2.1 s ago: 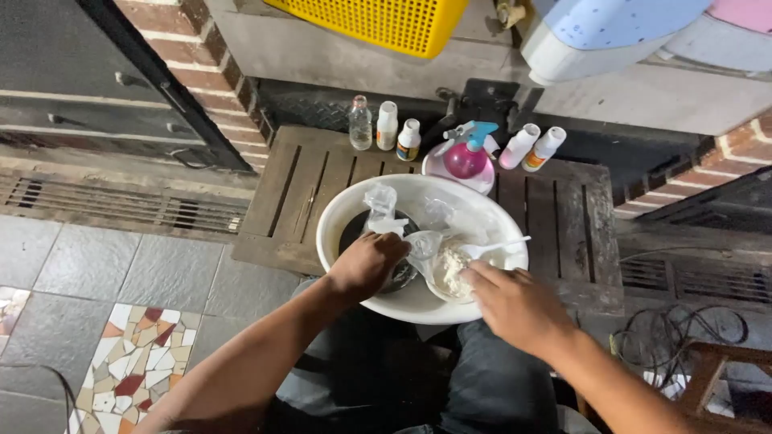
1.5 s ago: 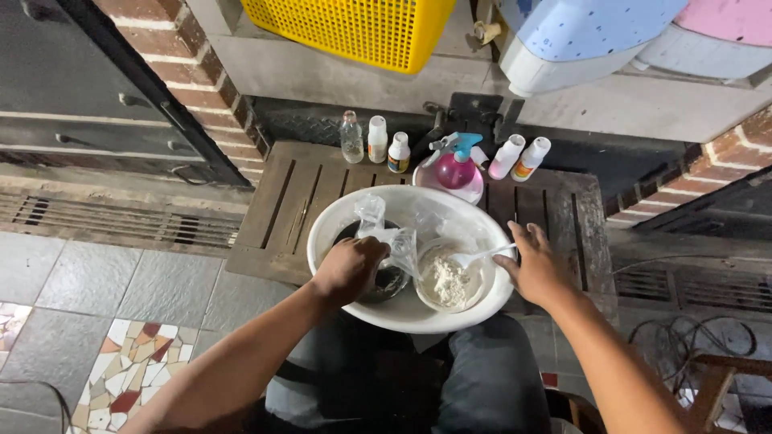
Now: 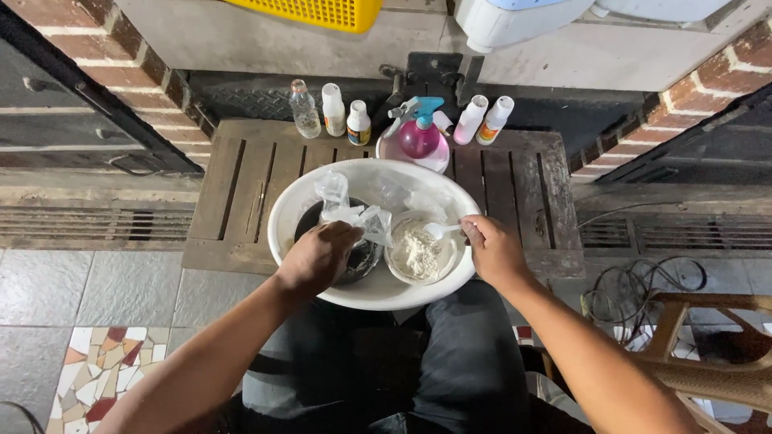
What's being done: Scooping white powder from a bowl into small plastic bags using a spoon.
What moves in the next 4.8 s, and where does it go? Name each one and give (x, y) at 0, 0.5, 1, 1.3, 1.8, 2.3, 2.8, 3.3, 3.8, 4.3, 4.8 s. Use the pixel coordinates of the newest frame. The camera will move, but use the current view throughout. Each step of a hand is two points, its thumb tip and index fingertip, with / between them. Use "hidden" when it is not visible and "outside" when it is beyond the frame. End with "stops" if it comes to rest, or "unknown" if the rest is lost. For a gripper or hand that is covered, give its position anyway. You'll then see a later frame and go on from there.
white plastic spoon: (449, 229) (451, 227) (458, 229) (459, 227) (422, 239) (402, 253) (447, 231) (444, 233) (452, 227) (454, 228) (465, 227)
small clear plastic bag: (373, 224) (373, 228) (374, 228) (376, 228) (385, 241) (385, 244) (373, 229) (375, 230) stops
left hand: (352, 240)/(360, 238) (351, 242)/(359, 239) (351, 241)/(360, 237) (354, 240)/(364, 235) (366, 247)/(374, 246) (368, 255)/(376, 252) (353, 242)/(361, 238) (355, 243)/(361, 240) (355, 244)/(362, 240) (354, 243)/(362, 241) (359, 247)/(366, 243)
right hand: (466, 223)/(462, 221) (471, 217)/(465, 218) (481, 212)/(474, 215) (497, 209)/(488, 210) (482, 218)/(469, 223) (454, 255)/(439, 252) (466, 223)/(460, 222) (465, 223)/(458, 220) (470, 217)/(467, 218) (472, 217)/(468, 217) (506, 209)/(494, 213)

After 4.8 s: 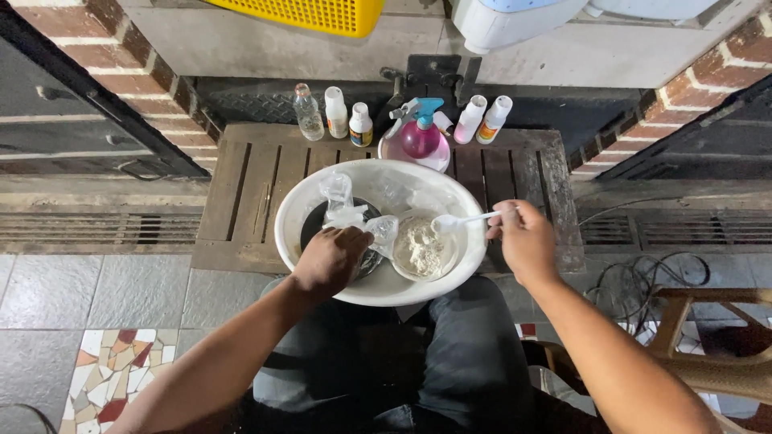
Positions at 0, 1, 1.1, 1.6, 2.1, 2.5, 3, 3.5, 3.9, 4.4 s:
white plastic spoon: (464, 221) (447, 221) (445, 222) (438, 230) (438, 234) (436, 238) (438, 240) (446, 234) (447, 227) (451, 229)
right hand: (505, 205)/(494, 209) (474, 225)/(457, 216) (466, 228)/(451, 218) (452, 238)/(434, 232) (459, 241)/(442, 237) (463, 244)/(442, 236) (465, 243)/(445, 236) (464, 235)/(451, 228) (459, 224)/(458, 219) (460, 223)/(457, 220)

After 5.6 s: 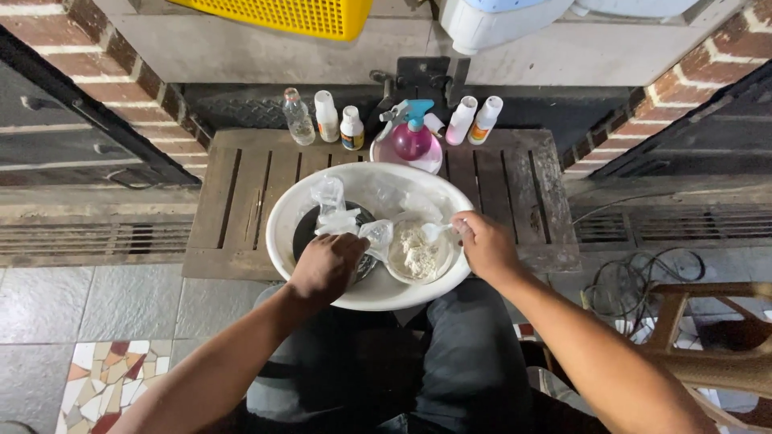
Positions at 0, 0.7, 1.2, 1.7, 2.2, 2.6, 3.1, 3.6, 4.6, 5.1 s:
white plastic spoon: (445, 228) (446, 221) (413, 240) (439, 229) (447, 226) (450, 221) (449, 224) (438, 225) (441, 236) (440, 236)
right hand: (458, 221)/(452, 219) (494, 204)/(478, 207) (447, 245)/(430, 251) (455, 218)/(452, 223) (460, 219)/(456, 219) (465, 215)/(462, 214) (465, 216)/(462, 216) (484, 207)/(470, 212) (456, 239)/(441, 237) (452, 241)/(442, 239)

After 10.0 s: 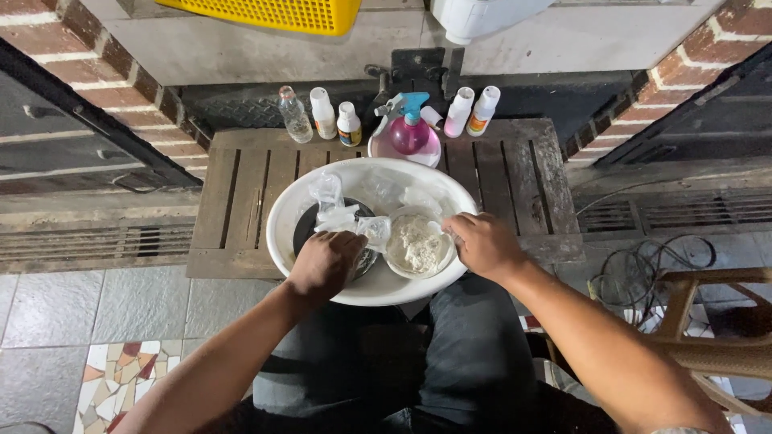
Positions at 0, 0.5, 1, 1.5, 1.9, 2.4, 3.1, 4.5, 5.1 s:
white plastic spoon: (444, 229) (443, 226) (446, 218) (445, 217) (448, 209) (407, 245) (432, 224) (450, 210) (412, 239)
left hand: (357, 247)/(362, 244) (358, 245)/(363, 244) (359, 248)/(364, 243) (359, 246)/(364, 244) (364, 245)/(365, 247) (371, 254)/(376, 249) (362, 248)/(368, 251) (362, 249)/(369, 247) (369, 254)/(376, 250)
right hand: (458, 230)/(444, 227) (456, 224)/(446, 220) (456, 213)/(455, 209) (459, 208)/(458, 208) (492, 192)/(476, 196) (425, 249)/(415, 254) (452, 222)/(443, 217) (472, 197)/(467, 202) (437, 245)/(422, 244)

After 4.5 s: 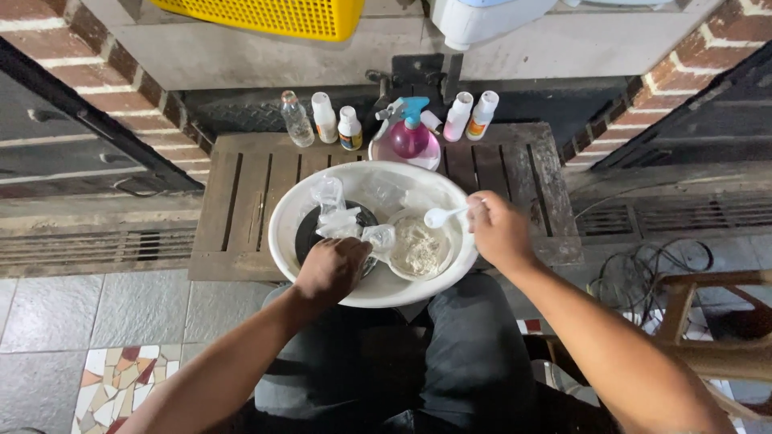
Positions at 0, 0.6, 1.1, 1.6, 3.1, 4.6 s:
white plastic spoon: (450, 213) (412, 241) (440, 221) (444, 218) (447, 219) (439, 217)
right hand: (471, 201)/(467, 206) (437, 247)/(423, 246) (462, 221)/(446, 215) (461, 218)/(450, 211) (460, 211)/(455, 214) (463, 216)/(448, 208)

